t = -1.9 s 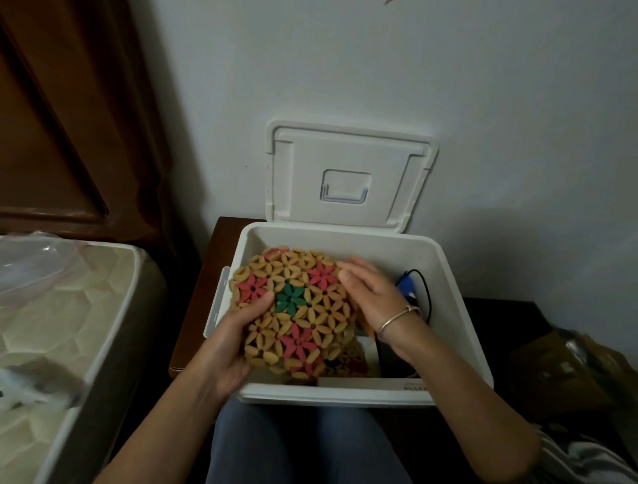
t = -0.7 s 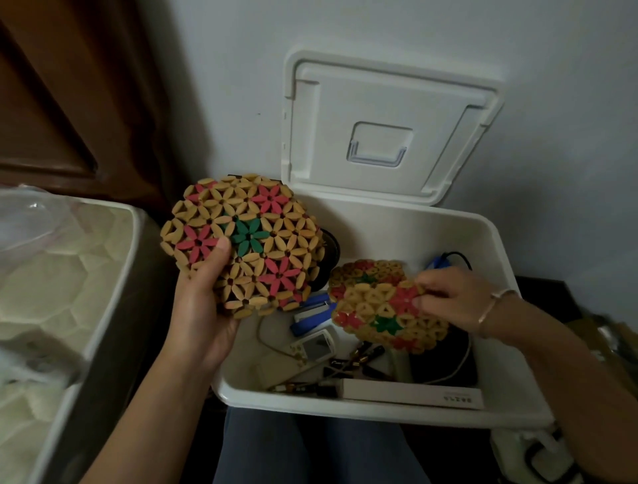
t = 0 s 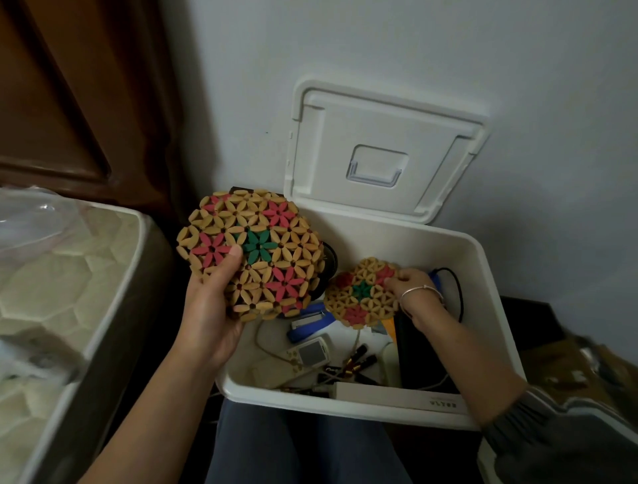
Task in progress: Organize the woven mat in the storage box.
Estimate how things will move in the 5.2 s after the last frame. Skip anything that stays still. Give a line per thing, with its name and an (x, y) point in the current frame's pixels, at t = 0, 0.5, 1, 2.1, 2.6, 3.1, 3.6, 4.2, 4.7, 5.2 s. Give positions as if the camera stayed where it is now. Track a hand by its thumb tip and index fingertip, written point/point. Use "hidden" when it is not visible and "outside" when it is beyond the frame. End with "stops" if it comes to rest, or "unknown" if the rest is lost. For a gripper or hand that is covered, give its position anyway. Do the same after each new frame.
stack of flower-patterned woven mats: (252, 252) (252, 253) (254, 253) (333, 351) (277, 319) (259, 295) (251, 291) stops
flat black case: (421, 354) (421, 354) (421, 354) (421, 354) (421, 354) (424, 325) (447, 320) (416, 289) (422, 319) (422, 319)
white cable: hidden hidden hidden hidden (424, 339) (424, 339) (424, 339) (424, 339) (408, 307) (404, 281)
left hand: (238, 252)/(233, 233) (240, 252)/(233, 232) (240, 253)/(233, 233) (303, 348)/(330, 320) (256, 324)/(271, 299) (241, 299)/(251, 271) (231, 296)/(245, 272) (232, 299)/(241, 274) stops
right hand: (384, 278)/(388, 282) (380, 281)/(385, 286) (384, 272)/(394, 260) (390, 305)/(389, 274) (431, 309)/(424, 289) (390, 360)/(421, 298) (455, 314)/(456, 300) (422, 281)/(412, 263) (437, 295)/(433, 296) (455, 347)/(438, 337)

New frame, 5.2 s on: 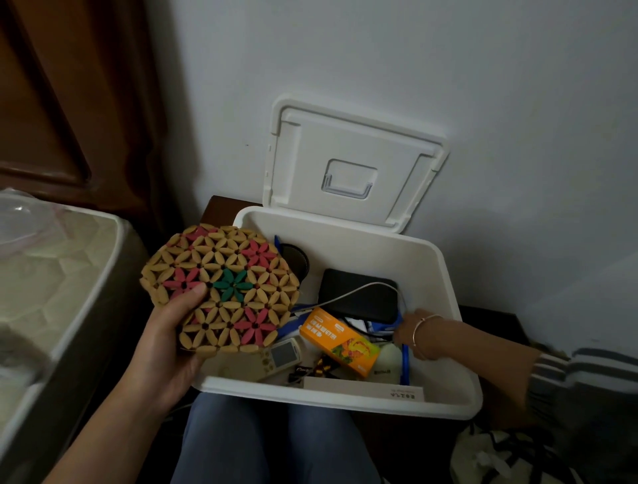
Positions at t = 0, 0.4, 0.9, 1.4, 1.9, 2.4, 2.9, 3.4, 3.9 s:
stack of flower-patterned woven mats: (222, 287) (222, 288) (209, 284) (209, 285) (211, 285) (207, 287) (205, 292) (124, 282) (132, 320)
white plastic storage box: (337, 313) (337, 313) (337, 313) (337, 313) (337, 313) (337, 313) (335, 319) (331, 296) (322, 266)
blue pen: (406, 363) (414, 365) (403, 235) (317, 248) (306, 283) stops
left hand: (205, 293)/(213, 266) (203, 291)/(212, 267) (191, 287)/(201, 269) (192, 289)/(201, 270) (193, 287)/(200, 269) (192, 289)/(198, 268) (188, 295)/(194, 273) (100, 288)/(116, 266) (109, 322)/(128, 312)
right hand: (418, 346)/(404, 338) (424, 338)/(416, 328) (393, 269)/(395, 263) (297, 259)/(299, 269) (332, 260)/(331, 251) (360, 332)/(355, 315) (347, 397)/(336, 372) (343, 356)/(334, 338) (326, 314)/(322, 298)

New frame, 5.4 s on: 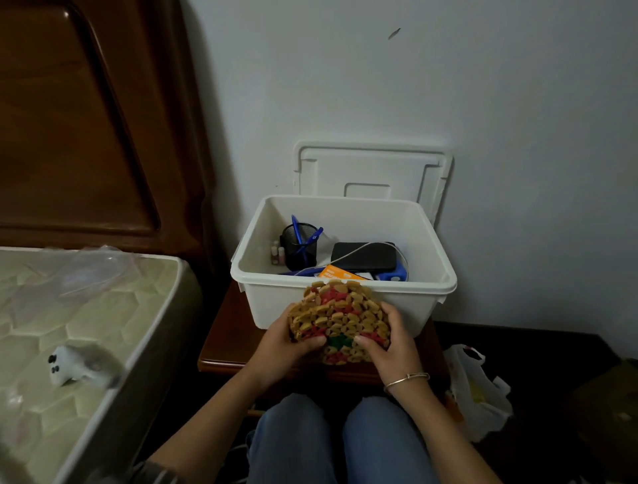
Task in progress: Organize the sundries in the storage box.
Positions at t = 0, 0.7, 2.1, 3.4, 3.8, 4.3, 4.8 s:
stack of flower-patterned woven mats: (339, 322) (347, 321) (348, 323) (352, 322) (347, 319) stops
left hand: (327, 339)/(317, 306) (335, 331)/(320, 311) (330, 292)/(312, 310) (322, 291)/(331, 302) (349, 325)/(323, 297) (338, 336)/(322, 304) (350, 334)/(324, 299)
right hand: (355, 337)/(370, 302) (355, 335)/(378, 305) (344, 341)/(373, 318) (344, 340)/(374, 311) (346, 338)/(375, 312) (356, 307)/(375, 308) (377, 310)/(375, 309)

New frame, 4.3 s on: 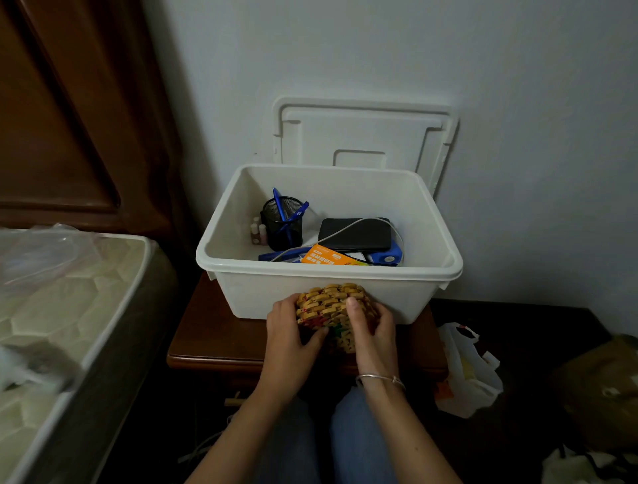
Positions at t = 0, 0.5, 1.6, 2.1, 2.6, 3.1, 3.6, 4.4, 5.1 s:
stack of flower-patterned woven mats: (334, 314) (332, 312) (327, 312) (324, 350) (338, 317) (345, 314) (348, 332) (202, 287) (194, 259)
white plastic storage box: (330, 242) (330, 242) (330, 242) (330, 242) (330, 242) (330, 242) (330, 242) (330, 239) (344, 275)
left hand: (326, 329)/(307, 293) (340, 327)/(309, 287) (328, 325)/(310, 298) (311, 349)/(302, 318) (324, 333)/(315, 294) (335, 333)/(316, 301) (348, 351)/(328, 311) (181, 296)/(213, 288) (172, 262)/(191, 252)
right hand: (346, 299)/(368, 295) (370, 298)/(368, 296) (359, 287)/(363, 295) (337, 362)/(355, 314) (350, 334)/(358, 292) (349, 333)/(373, 296) (349, 344)/(374, 313) (343, 294)/(347, 266) (381, 372)/(367, 348)

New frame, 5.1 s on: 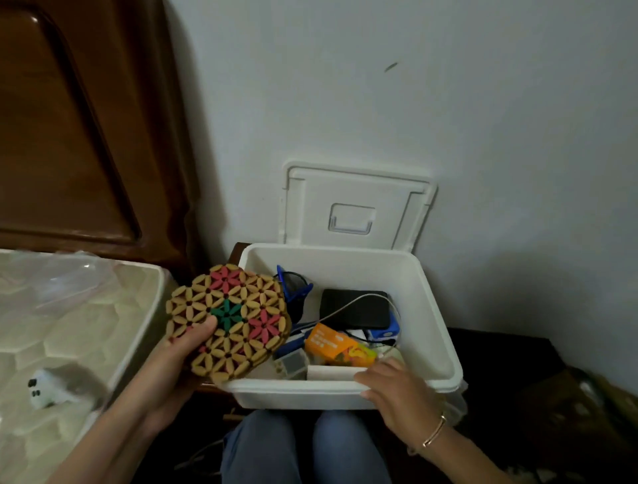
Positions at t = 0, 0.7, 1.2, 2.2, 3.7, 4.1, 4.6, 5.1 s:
stack of flower-patterned woven mats: (228, 320) (276, 320) (242, 314) (247, 316) stops
flat white printed box: (339, 373) (355, 399) (352, 385) (312, 337) stops
pale green square case: (390, 356) (390, 356) (390, 356) (390, 356) (358, 359) (355, 307) (327, 304) (329, 305)
left hand: (215, 327)/(224, 312) (269, 325)/(264, 308) (235, 319)/(229, 304) (238, 321)/(226, 301) stops
right hand: (361, 409)/(352, 391) (359, 393)/(358, 380) (359, 384)/(350, 373) (387, 377)/(395, 376) (382, 354)/(386, 354) (385, 305)/(386, 306) (344, 304)/(352, 302) (388, 347)/(397, 351)

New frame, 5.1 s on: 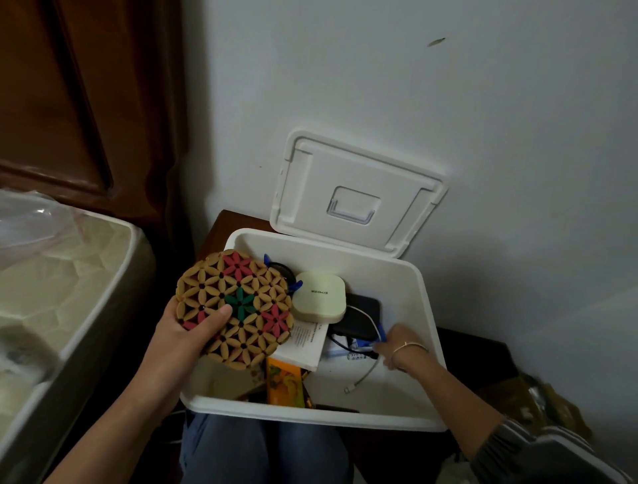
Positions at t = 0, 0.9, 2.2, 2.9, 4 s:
stack of flower-patterned woven mats: (235, 307) (237, 307) (236, 309) (248, 314) (369, 382)
black comb: (334, 408) (334, 408) (366, 312) (335, 274) (335, 274)
left hand: (229, 312)/(210, 284) (225, 312)/(210, 284) (229, 314)/(212, 285) (244, 317)/(226, 289) (373, 377)/(348, 377)
right hand: (373, 345)/(381, 349) (352, 373)/(349, 362) (396, 311)/(395, 315) (428, 323)/(439, 303) (422, 329)/(429, 306)

